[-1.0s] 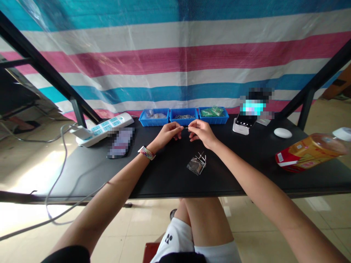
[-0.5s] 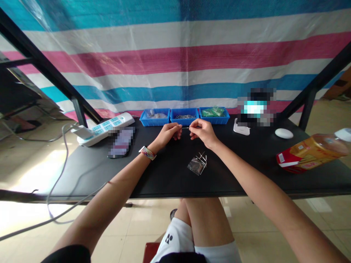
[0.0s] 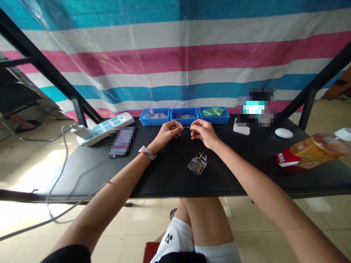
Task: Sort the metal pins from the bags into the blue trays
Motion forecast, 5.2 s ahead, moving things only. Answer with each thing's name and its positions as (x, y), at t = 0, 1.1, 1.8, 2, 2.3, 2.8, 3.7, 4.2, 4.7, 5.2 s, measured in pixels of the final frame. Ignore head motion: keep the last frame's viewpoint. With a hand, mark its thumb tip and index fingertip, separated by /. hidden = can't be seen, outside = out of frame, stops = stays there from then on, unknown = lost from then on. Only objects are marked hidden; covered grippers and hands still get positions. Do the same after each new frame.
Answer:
thin metal pin: hidden (200, 153) (194, 140) (191, 130) (188, 128) (188, 126) (188, 127) (190, 125) hidden hidden
right hand: (191, 127)/(193, 126) (201, 154)/(199, 151) (195, 146)/(195, 144) (193, 129)/(195, 127) (190, 128)/(194, 127) (189, 125)/(192, 125) (190, 126)/(193, 125) (191, 123)/(195, 123) (194, 149)/(199, 146) (201, 157)/(202, 153)

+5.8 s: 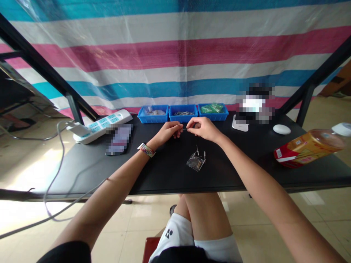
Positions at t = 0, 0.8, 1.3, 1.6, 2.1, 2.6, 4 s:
thin metal pin: (197, 150) (197, 150) (197, 150) (197, 150) (197, 150) (198, 148) (186, 125)
left hand: (185, 126)/(181, 132) (182, 122)/(181, 129) (182, 126)/(182, 128) (181, 124)/(180, 127) (182, 128)/(182, 127) (194, 146)/(196, 148) (185, 126)/(182, 127)
right hand: (187, 130)/(188, 129) (187, 125)/(191, 124) (188, 125)/(190, 124) (186, 126)/(190, 125) (192, 124)/(191, 123) (192, 128)/(189, 129) (187, 125)/(188, 125)

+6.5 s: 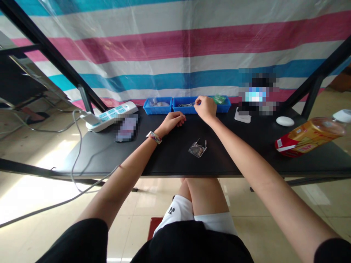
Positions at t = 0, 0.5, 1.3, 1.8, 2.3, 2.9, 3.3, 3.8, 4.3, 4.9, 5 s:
small clear plastic bag: (197, 150) (197, 150) (189, 130) (190, 121) (187, 118) (162, 106) (160, 105) hidden hidden hidden hidden
thin metal pin: hidden hidden hidden hidden hidden (205, 136) (206, 135) (194, 120) (192, 119) stops
left hand: (186, 118)/(184, 121) (186, 118)/(185, 121) (187, 116)/(186, 123) (193, 118)/(187, 121) (187, 110)/(186, 126) (165, 102)/(165, 102) (159, 103)/(162, 101) (189, 114)/(188, 123) (193, 120)/(188, 122) stops
right hand: (197, 104)/(195, 104) (189, 120)/(193, 123) (187, 127)/(190, 127) (189, 118)/(193, 113) (191, 117)/(193, 119) (202, 125)/(202, 126) (206, 137)/(206, 137) (194, 122)/(196, 122) (193, 119)/(196, 120) (194, 118)/(197, 118) (195, 117)/(198, 117)

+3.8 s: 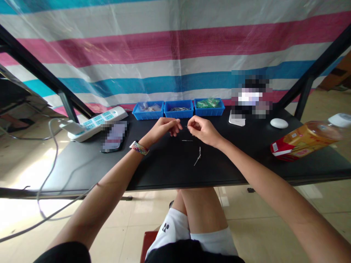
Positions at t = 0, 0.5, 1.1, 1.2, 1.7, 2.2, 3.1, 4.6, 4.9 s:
thin metal pin: (188, 140) (188, 140) (188, 140) (188, 140) (188, 140) (188, 140) (182, 133) (185, 121) (186, 121)
left hand: (180, 120)/(180, 130) (185, 127)/(180, 128) (183, 124)/(179, 127) (183, 124)/(179, 126) (183, 123)/(179, 130) (184, 127)/(180, 128) (184, 134)/(188, 132) (182, 121)/(179, 127) (184, 125)/(180, 125)
right hand: (187, 129)/(189, 128) (185, 125)/(189, 126) (186, 125)/(190, 124) (187, 124)/(191, 123) (186, 125)/(192, 124) (187, 126)/(192, 125) (192, 122)/(190, 121) (187, 122)/(189, 122) (188, 123)/(190, 123)

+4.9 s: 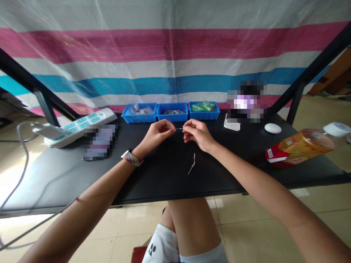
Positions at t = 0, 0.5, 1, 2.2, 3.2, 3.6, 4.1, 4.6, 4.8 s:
thin metal pin: (194, 158) (194, 158) (194, 158) (178, 129) (178, 128) (176, 128) (178, 127) stops
left hand: (178, 131)/(173, 131) (176, 129)/(173, 135) (177, 130)/(174, 133) (177, 132)/(175, 134) (178, 129)/(176, 130) (174, 123)/(170, 133) (178, 126)/(172, 129) (174, 125)/(170, 133) (174, 128)/(171, 130)

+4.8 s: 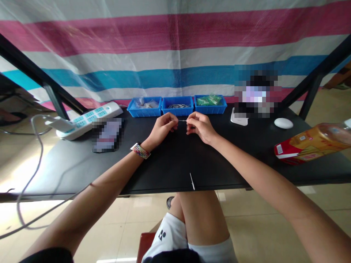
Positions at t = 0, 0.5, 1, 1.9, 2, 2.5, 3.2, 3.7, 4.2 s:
thin metal pin: (183, 121) (183, 101) hidden hidden hidden hidden hidden hidden hidden
thin metal pin: (192, 181) (192, 181) (191, 184) (182, 126) (181, 125) (182, 122) (182, 121) (183, 120) hidden
left hand: (179, 122)/(176, 124) (178, 123)/(176, 118) (178, 125)/(178, 122) (183, 124)/(179, 133) (183, 124)/(178, 132) (180, 121)/(178, 125) (180, 121)/(177, 127) (180, 120)/(177, 124) (175, 122)/(175, 123)
right hand: (184, 121)/(189, 121) (186, 109)/(189, 108) (181, 178)/(201, 174) (183, 131)/(186, 131) (183, 130)/(185, 130) (182, 122)/(188, 122) (184, 123)/(188, 123) (185, 123)/(190, 122) (192, 93)/(194, 99)

